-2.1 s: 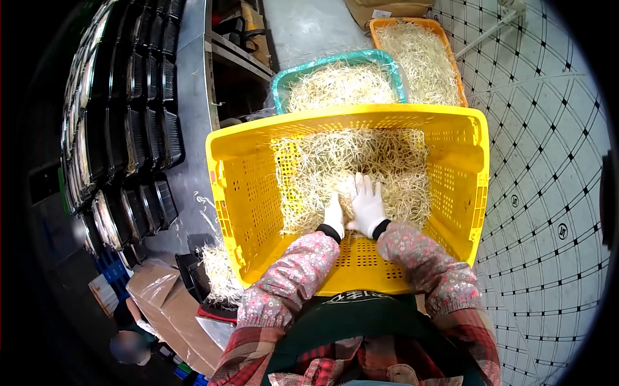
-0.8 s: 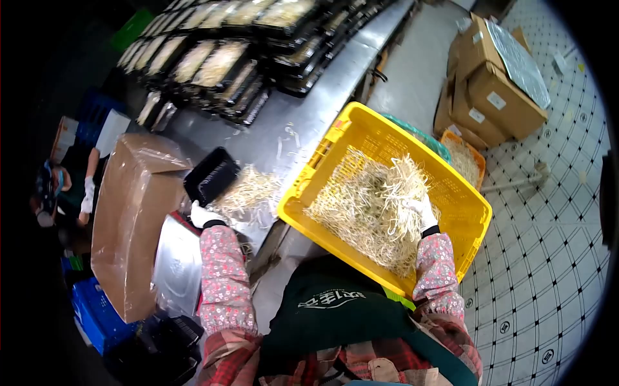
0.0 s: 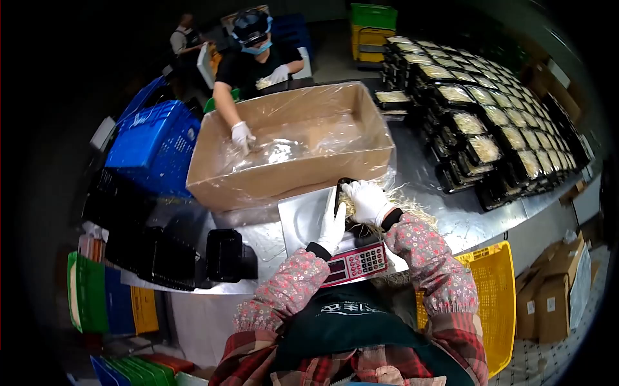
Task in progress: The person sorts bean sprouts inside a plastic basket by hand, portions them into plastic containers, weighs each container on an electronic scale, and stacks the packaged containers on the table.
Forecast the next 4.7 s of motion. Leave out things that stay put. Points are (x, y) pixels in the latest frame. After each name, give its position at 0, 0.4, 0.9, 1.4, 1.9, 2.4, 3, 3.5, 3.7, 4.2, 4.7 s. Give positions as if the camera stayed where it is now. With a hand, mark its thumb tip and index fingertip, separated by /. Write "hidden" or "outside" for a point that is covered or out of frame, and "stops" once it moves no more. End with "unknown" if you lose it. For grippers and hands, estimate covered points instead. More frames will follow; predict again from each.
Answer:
handful of bean sprouts: (356, 206) (344, 209) (350, 211) (350, 211) (343, 211) (353, 210) (343, 212) stops
left hand: (344, 205)/(335, 189) (337, 211)/(330, 192) (323, 188)/(313, 169) (345, 214)/(344, 199) (347, 230)/(310, 191) (358, 214)/(352, 192) (332, 224)/(320, 197) (351, 211)/(352, 200) (350, 209)/(349, 199) (351, 210)/(349, 195) (337, 209)/(333, 193)
right hand: (352, 206)/(345, 185) (340, 220)/(332, 190) (373, 201)/(364, 159) (377, 198)/(378, 195) (357, 207)/(356, 200) (374, 207)/(374, 203) (359, 205)/(353, 200) (342, 210)/(349, 199) (344, 205)/(351, 198) (408, 226)/(412, 216) (414, 189)/(414, 188)

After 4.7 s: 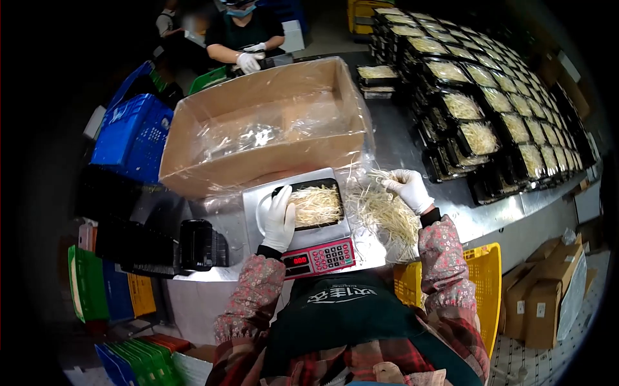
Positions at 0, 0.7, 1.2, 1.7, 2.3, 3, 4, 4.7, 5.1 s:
clear plastic lid: hidden hidden hidden hidden (312, 124) (366, 96) (307, 204) stops
left hand: (292, 207)/(288, 189) (253, 196)/(250, 185) (311, 211)/(312, 199) (314, 203)/(314, 191) (273, 208)/(275, 193) (261, 200)/(258, 182) (276, 217)/(272, 206) (277, 193)/(278, 190) (280, 227)/(281, 226)
right hand: (384, 184)/(385, 183) (346, 185)/(342, 162) (306, 211)/(313, 184) (314, 221)/(316, 218) (323, 119)/(327, 97) (370, 78)/(372, 63) (340, 201)/(334, 190) (326, 181)/(328, 185) (339, 215)/(345, 215)

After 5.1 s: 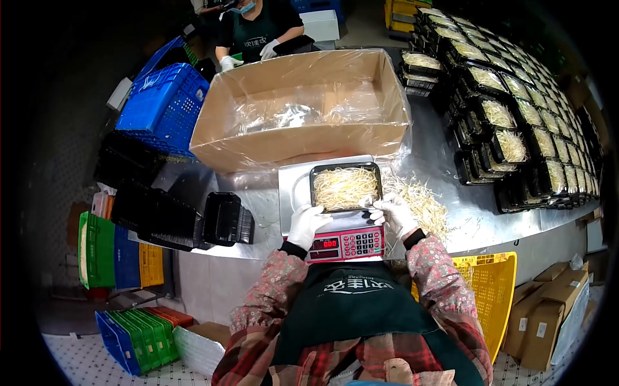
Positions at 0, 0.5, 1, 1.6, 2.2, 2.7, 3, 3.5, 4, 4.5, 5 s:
black plastic tray: (346, 187) (344, 185) (407, 177) (512, 145) (510, 148) (510, 148) (510, 148) hidden hidden hidden hidden
black plastic tray: (221, 219) (221, 219) (221, 219) (224, 216) (219, 217) (432, 196) stops
clear plastic lid: (346, 186) (344, 184) (406, 176) (512, 144) (511, 146) (511, 146) (511, 146) hidden hidden hidden hidden
handful of bean sprouts: (345, 188) (334, 188) (406, 177) (512, 146) (510, 147) (510, 147) (510, 147) hidden hidden hidden hidden
loose heap of bean sprouts: hidden (472, 294) (472, 294) (472, 294) (472, 294) (472, 294) (472, 294) (442, 311) (453, 314) stops
left hand: (318, 207)/(318, 206) (334, 202)/(348, 211) (310, 197)/(315, 198) (233, 215)/(209, 214) (209, 210)/(208, 224) (420, 213)/(425, 210) (468, 282)/(485, 270) (420, 304)/(441, 289) (458, 302)/(471, 299) (462, 300)/(466, 301) (466, 298)/(469, 288)
right hand: (377, 202)/(383, 202) (327, 171)/(334, 147) (422, 161)/(423, 155) (521, 117)/(522, 127) (403, 212)/(401, 204) (400, 296)/(402, 287) (451, 361)/(456, 358) (426, 313)/(431, 304) (459, 314)/(473, 304) (451, 321)/(452, 318) (465, 321)/(464, 324)

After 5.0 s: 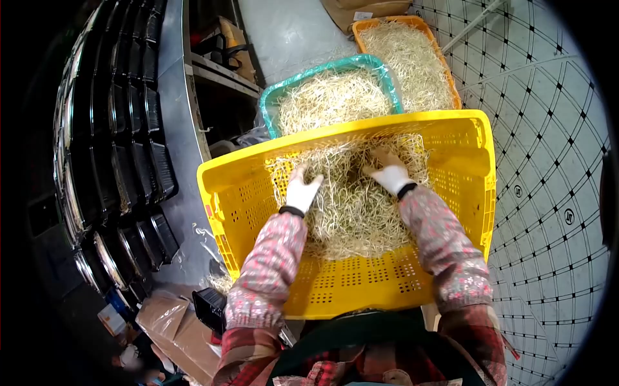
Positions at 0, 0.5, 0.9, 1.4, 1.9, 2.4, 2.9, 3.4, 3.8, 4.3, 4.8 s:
loose heap of bean sprouts: (350, 198) (350, 203) (352, 207) (356, 193) (366, 209) (354, 210) (349, 200) (354, 207) (351, 209) (351, 200) (350, 197)
left hand: (323, 178)/(309, 166) (309, 194)/(307, 179) (287, 187)/(282, 177) (384, 206)/(375, 175) (337, 224)/(330, 189) (312, 204)/(285, 179) (345, 253)/(349, 219) (300, 231)/(294, 207) (305, 241)/(304, 227) (336, 234)/(338, 240) (331, 190)/(312, 157)
right hand: (365, 169)/(375, 153) (337, 203)/(333, 170) (373, 161)/(376, 145) (384, 202)/(404, 171) (398, 220)/(387, 181) (383, 192)/(395, 154) (372, 240)/(357, 215) (412, 216)/(415, 187) (402, 217)/(400, 199) (340, 250)/(342, 223) (361, 182)/(375, 142)

